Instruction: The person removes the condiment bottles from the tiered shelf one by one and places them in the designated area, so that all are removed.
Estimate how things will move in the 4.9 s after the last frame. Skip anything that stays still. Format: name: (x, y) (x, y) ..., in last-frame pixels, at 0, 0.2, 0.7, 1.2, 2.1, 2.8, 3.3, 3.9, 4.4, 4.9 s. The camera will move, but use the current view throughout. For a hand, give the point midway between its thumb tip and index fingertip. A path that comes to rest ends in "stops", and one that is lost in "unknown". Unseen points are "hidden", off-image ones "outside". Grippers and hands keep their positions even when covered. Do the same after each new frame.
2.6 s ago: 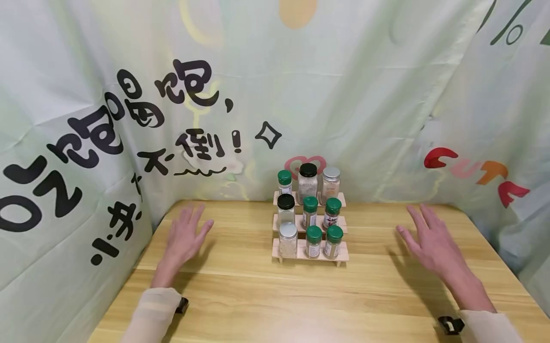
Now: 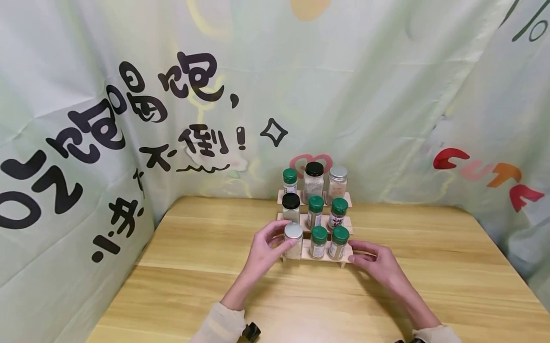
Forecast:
silver-lid glass spice jar: (293, 241) (293, 240) (289, 241) (275, 234) (259, 214) (260, 210) stops
left hand: (299, 233) (301, 233) (296, 231) (281, 223) (261, 203) (263, 201) (258, 199) (262, 206) (287, 221) (313, 234)

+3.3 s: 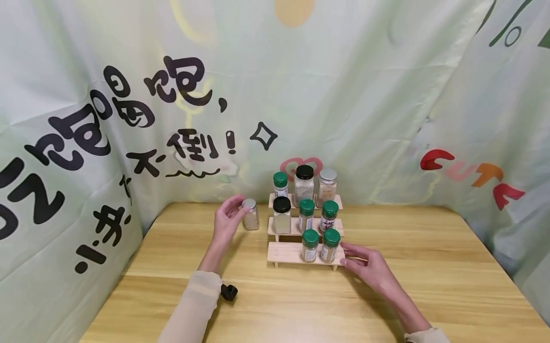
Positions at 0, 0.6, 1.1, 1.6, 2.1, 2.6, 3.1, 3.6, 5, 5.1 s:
green-lid spice bottle with white label: (309, 246) (309, 246) (309, 246) (309, 246) (311, 245) (312, 247) (299, 242) (270, 229) (227, 211) (226, 210)
left hand: (249, 203) (253, 210) (278, 224) (304, 237) (315, 238) (321, 239) (306, 233) (276, 219) (229, 202) (227, 202)

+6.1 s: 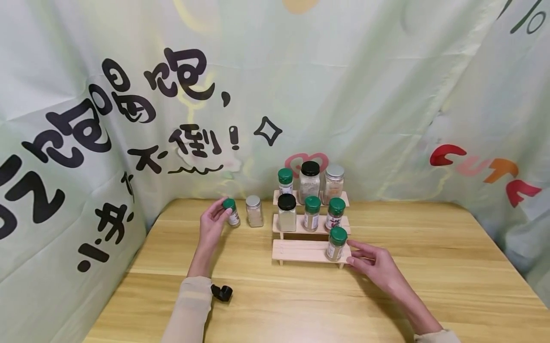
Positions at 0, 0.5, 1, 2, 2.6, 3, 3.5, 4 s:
left hand: (232, 205) (234, 204) (230, 202) (246, 197) (275, 208) (305, 224) (327, 237) (339, 237)

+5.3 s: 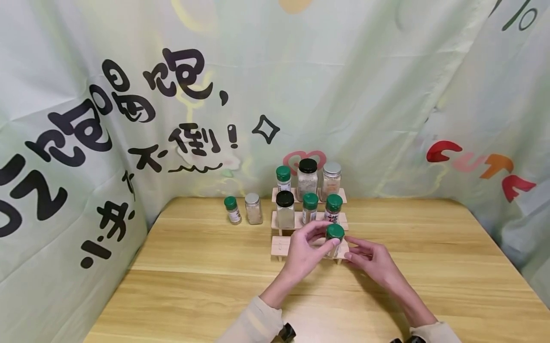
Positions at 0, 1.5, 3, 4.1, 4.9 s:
green-lid bottle of brown spice: (333, 241) (285, 224) (221, 203) (208, 203) (212, 209)
left hand: (341, 234) (288, 216) (221, 193) (206, 195) (209, 202)

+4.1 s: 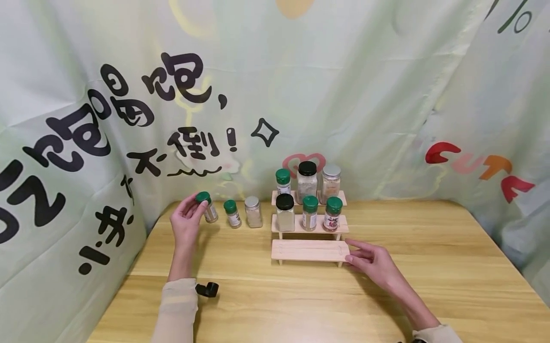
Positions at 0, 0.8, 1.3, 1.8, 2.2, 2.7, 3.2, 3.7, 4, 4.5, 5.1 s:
left hand: (205, 199) (208, 205) (210, 205) (208, 205) (205, 198) (219, 196) (241, 201) (258, 205) (267, 208) (278, 209) (286, 205)

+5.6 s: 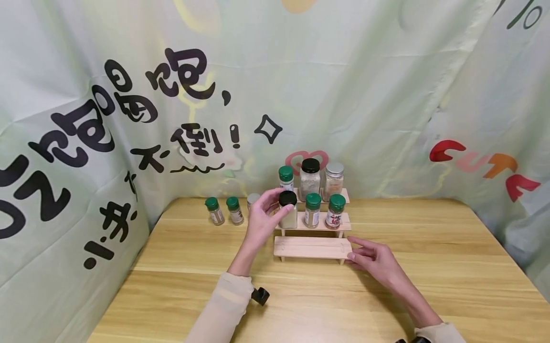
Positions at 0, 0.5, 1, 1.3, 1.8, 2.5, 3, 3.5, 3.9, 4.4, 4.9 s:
black-lid jar of pale powder: (288, 210) (284, 212) (269, 217) (259, 217) (254, 223) stops
left hand: (293, 199) (288, 202) (271, 208) (260, 208) (255, 214) (256, 219) (259, 217) (277, 213) (298, 207) (316, 201) (320, 201)

